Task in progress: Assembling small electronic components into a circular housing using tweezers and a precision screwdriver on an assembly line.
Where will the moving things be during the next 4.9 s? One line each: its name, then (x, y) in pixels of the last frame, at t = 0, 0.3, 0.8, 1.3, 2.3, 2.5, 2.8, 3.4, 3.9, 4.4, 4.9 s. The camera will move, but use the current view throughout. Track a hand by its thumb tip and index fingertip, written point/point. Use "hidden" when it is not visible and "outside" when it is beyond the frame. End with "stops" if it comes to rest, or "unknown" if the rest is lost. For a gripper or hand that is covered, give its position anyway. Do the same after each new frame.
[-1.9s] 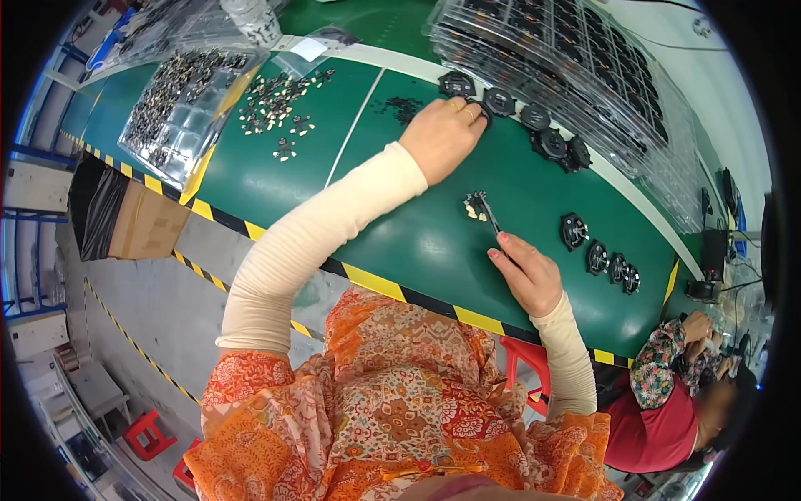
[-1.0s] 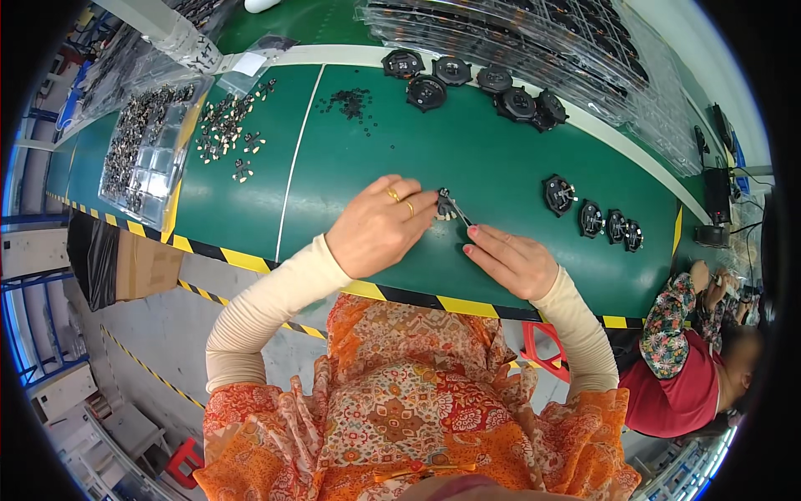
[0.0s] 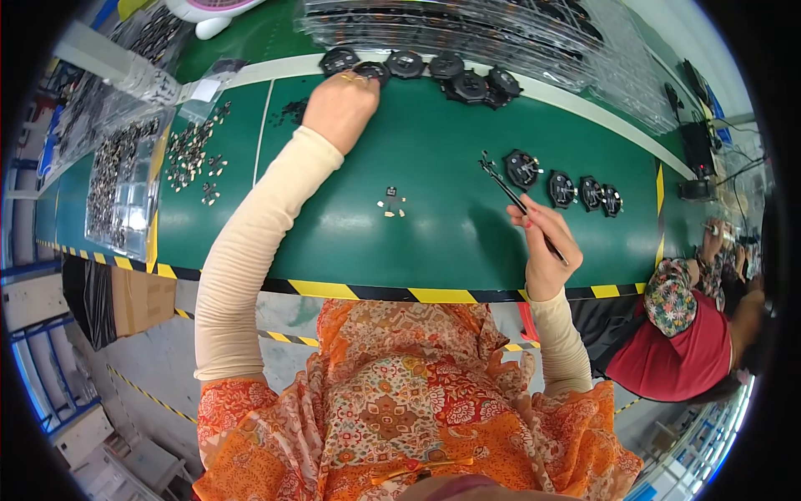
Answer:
black tweezers: (516, 200) (538, 220) (515, 250) (509, 261) (553, 269) (471, 290) (461, 293) (487, 231) (486, 183) (484, 141) (505, 103)
black round housing: (370, 74) (435, 154) (447, 249) (445, 254) (445, 256) (446, 254) (446, 255) (481, 208) (538, 177) (567, 172) (567, 172)
black round housing: (503, 83) (503, 83) (503, 83) (503, 83) (503, 83) (503, 83) (503, 83) (503, 83) (503, 83) (503, 83) (466, 177)
black round housing with flex cable: (522, 169) (522, 169) (522, 169) (522, 169) (522, 169) (522, 169) (522, 169) (523, 168) (572, 164) (598, 173) (598, 173)
small flex cable component: (486, 162) (503, 180) (465, 224) (453, 246) (450, 249) (451, 246) (450, 246) (487, 205) (533, 185) (570, 168) (570, 168)
left hand: (368, 94)/(365, 91) (400, 195)/(427, 174) (435, 288)/(451, 258) (434, 285)/(441, 271) (433, 286)/(441, 272) (432, 285)/(440, 271) (428, 287)/(439, 271) (429, 283)/(441, 271) (426, 279)/(438, 267) (430, 276)/(441, 264) (466, 245)/(470, 202)
right hand: (528, 220)/(522, 207) (546, 232)/(544, 215) (522, 250)/(520, 240) (511, 257)/(520, 256) (521, 258)/(522, 239) (481, 284)/(459, 256) (472, 284)/(450, 259) (484, 226)/(491, 193) (535, 188)/(551, 167) (487, 136)/(490, 117) (495, 107)/(513, 84)

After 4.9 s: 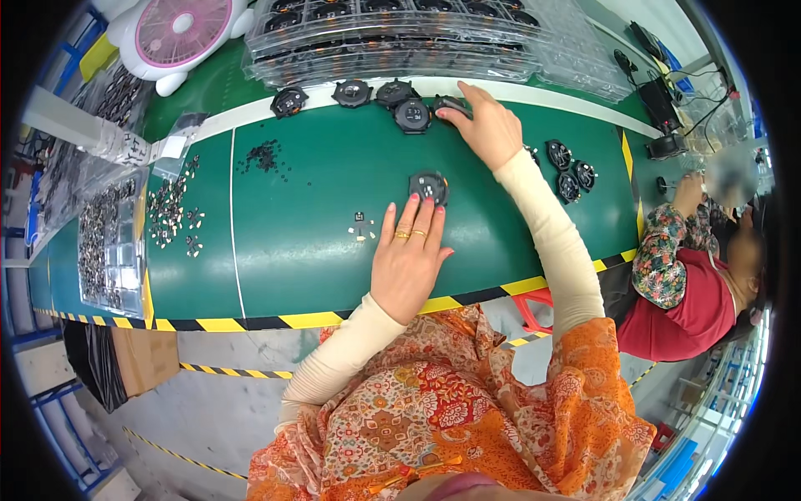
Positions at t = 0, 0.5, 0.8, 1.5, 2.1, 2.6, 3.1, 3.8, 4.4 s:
black tweezers: (453, 109) (426, 200) (459, 300) (449, 237) (479, 252) (475, 257) (473, 257) (437, 308) (406, 226)
black round housing: (428, 189) (422, 269) (419, 271) (422, 270) (412, 277) (410, 274) (410, 273) (410, 270) (484, 186)
black round housing: (452, 109) (426, 169) (422, 181) (422, 181) (422, 181) (422, 181) (422, 181) (422, 181) (387, 195)
small flex cable component: (360, 225) (360, 225) (368, 254) (391, 220) (422, 247) (414, 265) (413, 266) (412, 261) (490, 181)
left hand: (442, 254)/(436, 213) (392, 277)/(394, 252) (382, 286)/(376, 262) (417, 309)/(407, 280) (400, 311)/(414, 286) (405, 307)/(409, 293) (404, 306)/(410, 293) (397, 309)/(414, 290) (389, 307)/(405, 288)
right hand: (444, 114)/(458, 88) (424, 189)/(420, 175) (432, 289)/(427, 265) (448, 260)/(435, 250) (480, 248)/(476, 241) (474, 252)/(482, 247) (470, 250)/(480, 248) (452, 298)/(422, 275) (418, 220)/(401, 198)

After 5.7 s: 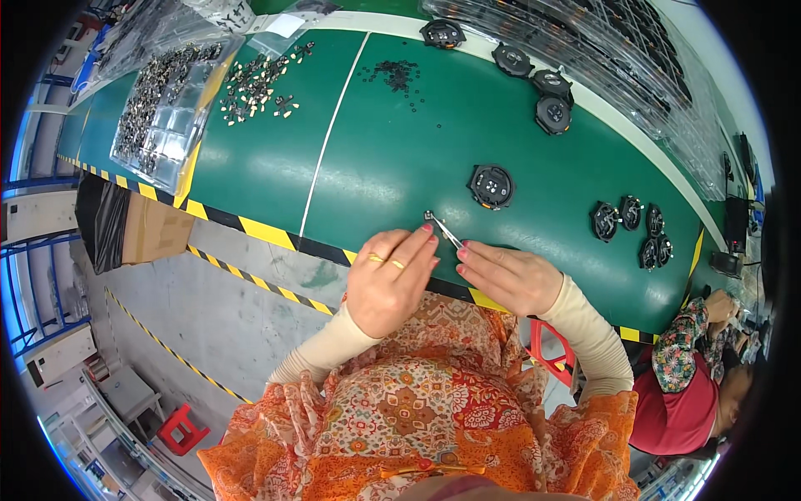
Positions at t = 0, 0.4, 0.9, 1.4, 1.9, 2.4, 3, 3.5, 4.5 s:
black tweezers: (451, 237) (569, 208) (545, 226) (530, 217) (526, 213) (526, 211) (473, 273) (473, 266) (477, 257)
black round housing: (492, 187) (488, 194) (467, 226) (463, 235) (462, 233) (461, 234) (460, 235) (461, 231) (464, 225)
small flex cable component: (429, 217) (522, 160) (486, 207) (468, 229) (466, 227) (466, 226) (463, 227) (465, 224) (469, 216)
left hand: (425, 261)/(431, 239) (486, 233)/(500, 205) (461, 272)/(479, 245) (439, 267)/(457, 248) (434, 262)/(455, 247) (433, 271)/(452, 250) (423, 268)/(454, 253) (424, 265)/(453, 250) (434, 256)/(457, 241)
right hand: (483, 279)/(467, 268) (561, 211)/(560, 197) (541, 225)/(543, 210) (530, 211)/(541, 201) (526, 206)/(536, 199) (527, 202)/(534, 190) (482, 270)/(466, 241) (487, 261)/(466, 238) (486, 251)/(468, 231)

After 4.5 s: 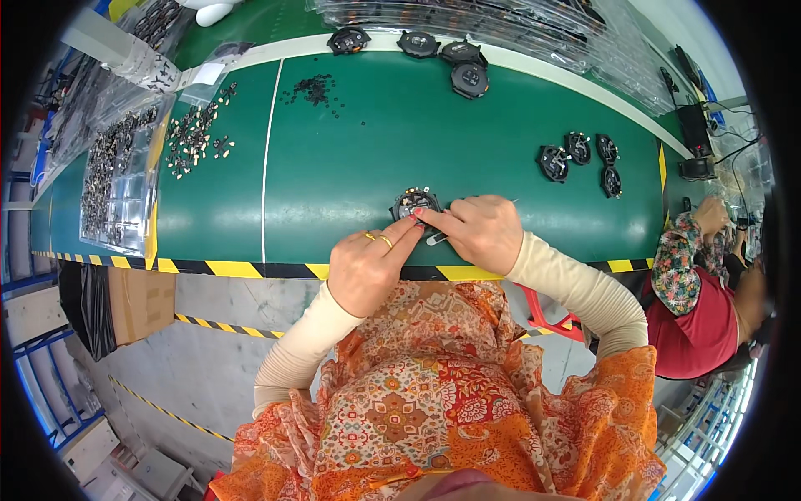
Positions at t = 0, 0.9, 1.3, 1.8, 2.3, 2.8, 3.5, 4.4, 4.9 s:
black tweezers: (439, 237) (438, 208) (433, 248) (432, 245) (517, 205) (531, 196) (531, 211) (464, 113) (480, 70)
black round housing: (577, 148) (577, 148) (577, 148) (577, 148) (577, 148) (579, 146) (608, 116) stops
black round housing: (553, 163) (553, 163) (553, 163) (553, 163) (555, 162) (558, 156) (564, 156) (617, 148) (617, 148)
black round housing: (417, 209) (416, 215) (419, 218) (425, 219) (529, 178) (540, 166) (540, 168) (598, 141) (598, 141)
black round housing: (469, 80) (469, 80) (469, 80) (469, 80) (469, 80) (469, 80) (469, 80) (474, 73) (444, 103)
small flex cable component: (419, 199) (418, 203) (423, 207) (428, 207) (538, 172) (547, 162) (549, 163) (605, 139) hidden
left hand: (397, 247)/(414, 226) (405, 252)/(413, 243) (397, 260)/(411, 241) (397, 252)/(410, 239) (394, 247)/(401, 239) (390, 246)/(396, 238) (388, 247)/(396, 238) (394, 245)/(402, 236) (388, 143)/(393, 122)
right hand: (447, 229)/(422, 214) (427, 212)/(432, 190) (434, 251)/(422, 226) (433, 248)/(423, 226) (502, 206)/(519, 182) (511, 196)/(542, 164) (511, 203)/(534, 179) (453, 109)/(457, 79) (461, 58)/(471, 37)

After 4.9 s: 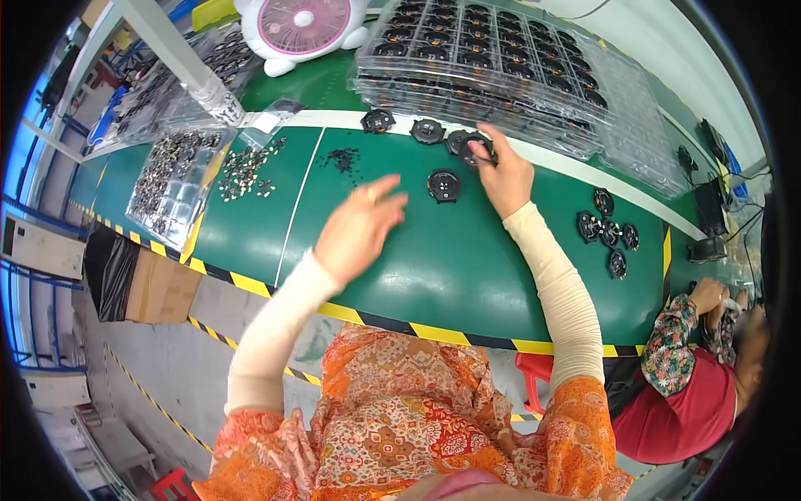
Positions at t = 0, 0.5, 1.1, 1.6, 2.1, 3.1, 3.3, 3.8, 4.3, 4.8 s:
black tweezers: (486, 159) (453, 147) (456, 133) (487, 175) (494, 161) (506, 177) (504, 192) (482, 243) (476, 235) (475, 236)
black round housing: (477, 149) (515, 162) (515, 162) (494, 159) hidden hidden hidden (500, 169) stops
black round housing: (428, 132) (424, 132) (413, 143) (424, 159) stops
left hand: (393, 216)/(401, 199) (424, 151)/(414, 115) (418, 135)/(413, 113) (443, 131)/(445, 106) unknown
right hand: (471, 147)/(480, 128) (450, 153)/(457, 138) (454, 148)/(457, 130) (479, 169)/(482, 157) (487, 176)/(489, 171) (497, 166)/(498, 162) (497, 177)/(494, 172) (465, 221)/(462, 215) (458, 212)/(455, 206) (457, 214)/(454, 206)

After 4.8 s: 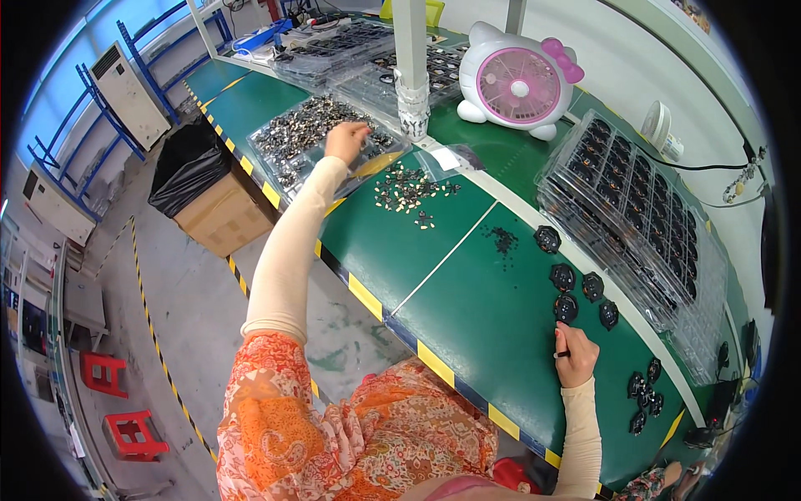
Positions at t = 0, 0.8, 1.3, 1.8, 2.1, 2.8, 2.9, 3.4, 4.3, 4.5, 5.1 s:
black tweezers: (562, 354) (557, 353) (554, 349) (557, 348) (520, 296) (500, 312) (501, 312) (508, 313) (562, 316) (572, 317) (539, 315)
small flex cable component: hidden hidden hidden hidden (494, 295) (489, 300) (492, 302) (500, 332) (500, 332) (500, 332) hidden
small flex cable component: hidden hidden hidden hidden (471, 280) (430, 275) (438, 280) (457, 305) (454, 320) hidden hidden
left hand: (366, 132)/(362, 126) (359, 119)/(356, 116) (382, 133)/(373, 130) (430, 164)/(426, 173) (483, 291)/(485, 289) (446, 242)/(464, 259) (442, 232)/(470, 258) (457, 281)/(482, 264) (441, 339)/(451, 322) (461, 322)/(468, 297) (487, 350)/(499, 322)
right hand: (557, 331)/(560, 324) (553, 329)/(556, 323) (553, 328)/(557, 321) (546, 320)/(551, 311) (506, 303)/(504, 292) (496, 312)/(498, 301) (496, 314)/(499, 306) (502, 311)/(503, 299) (531, 287)/(525, 281) (583, 296)/(554, 295) (533, 316)/(530, 301)

